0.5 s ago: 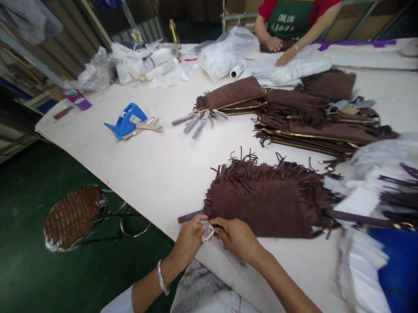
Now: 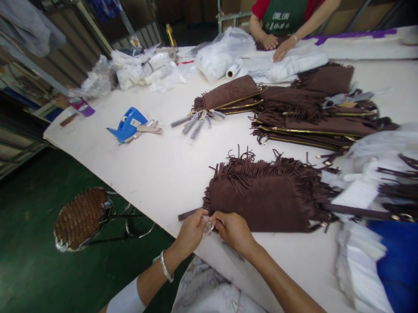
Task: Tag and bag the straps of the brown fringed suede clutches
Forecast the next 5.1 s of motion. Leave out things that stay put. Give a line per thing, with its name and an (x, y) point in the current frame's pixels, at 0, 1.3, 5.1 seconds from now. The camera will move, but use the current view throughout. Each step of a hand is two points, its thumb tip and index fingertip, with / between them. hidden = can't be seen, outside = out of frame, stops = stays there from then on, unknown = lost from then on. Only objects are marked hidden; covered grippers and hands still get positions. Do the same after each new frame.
brown fringed suede clutch: (263, 203) (261, 204) (254, 209)
long clear plastic sleeve: (206, 228) (187, 263) (183, 272)
left hand: (207, 218)/(210, 216) (204, 233)/(204, 230) (201, 237)/(201, 234)
right hand: (216, 220)/(212, 223) (220, 225)/(211, 217) (287, 294)/(280, 282)

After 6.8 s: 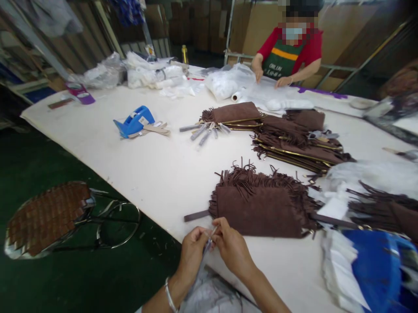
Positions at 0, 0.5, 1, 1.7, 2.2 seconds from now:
brown fringed suede clutch: (260, 210) (250, 209) (258, 210) (260, 211) (258, 214)
long clear plastic sleeve: (205, 256) (196, 267) (199, 266) (195, 277) (202, 259)
right hand: (218, 238)/(212, 226) (217, 239)/(209, 227) (216, 238)/(205, 226) (213, 242)/(207, 238) (211, 241)/(209, 243)

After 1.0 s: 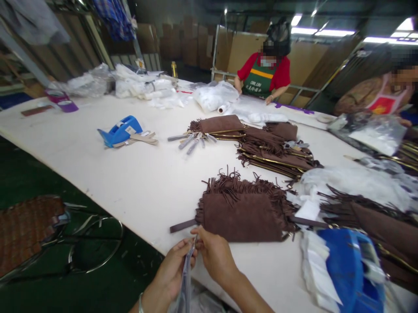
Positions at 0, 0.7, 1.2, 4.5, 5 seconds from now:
brown fringed suede clutch: (243, 216) (245, 217) (245, 218) (271, 203) outside
long clear plastic sleeve: (185, 278) (181, 291) (188, 270) hidden (356, 231)
right hand: (203, 247)/(192, 235) (201, 251)/(194, 248) (198, 251)/(197, 253) (332, 231)/(319, 208) outside

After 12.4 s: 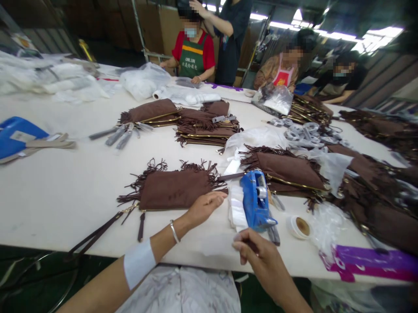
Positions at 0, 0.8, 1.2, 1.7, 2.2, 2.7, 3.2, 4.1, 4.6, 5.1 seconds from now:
brown fringed suede clutch: (176, 189) (176, 189) (176, 189) (176, 190) (168, 193) (166, 193) (167, 193) (171, 193) stops
small clear plastic sleeve: (219, 243) (158, 239) (118, 262) (107, 265) (108, 267) (110, 265) (113, 266) (120, 255) (116, 252) (118, 245)
left hand: (225, 206)/(230, 204) (149, 246)/(154, 259) (109, 267)/(120, 261) (111, 255)/(108, 263) (108, 262)/(115, 262) (110, 262)/(117, 260) (112, 261)/(120, 259) (121, 239)/(128, 242) (120, 228)/(127, 233) (121, 222)/(128, 225)
right hand: (236, 244)/(236, 249) (170, 224)/(177, 236) (127, 245)/(133, 254) (133, 222)/(141, 222) (119, 225)/(133, 230) (115, 230)/(130, 232) (116, 231)/(130, 232) (129, 229)/(134, 235) (132, 230)/(136, 238) (129, 228)/(133, 237)

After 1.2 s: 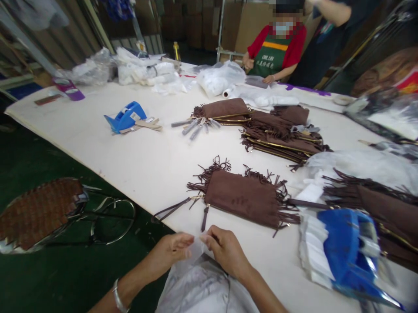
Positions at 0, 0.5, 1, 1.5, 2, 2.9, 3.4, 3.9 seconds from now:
small clear plastic sleeve: (197, 249) (184, 243) (184, 246) (187, 246) (188, 247) (196, 241) (192, 236) (193, 230)
left hand: (193, 251)/(196, 247) (188, 237)/(184, 242) (186, 242)/(188, 243) (189, 244)/(190, 243) (189, 243)/(191, 243) (198, 227)/(201, 231) (198, 217)/(198, 221) (197, 211)/(198, 214)
right hand: (205, 236)/(208, 247) (202, 213)/(207, 215) (199, 214)/(206, 222) (197, 218)/(204, 223) (196, 218)/(204, 223) (204, 221)/(204, 227) (205, 222)/(206, 230) (202, 218)/(203, 228)

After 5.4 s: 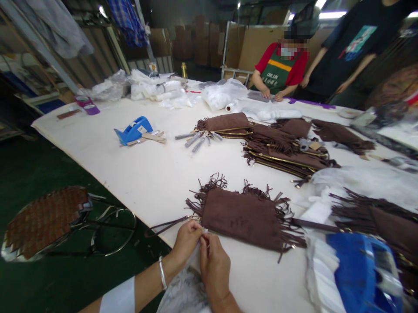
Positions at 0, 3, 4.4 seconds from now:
small clear plastic sleeve: (199, 243) hidden (193, 252)
right hand: (205, 242)/(201, 237) outside (211, 236)/(208, 226)

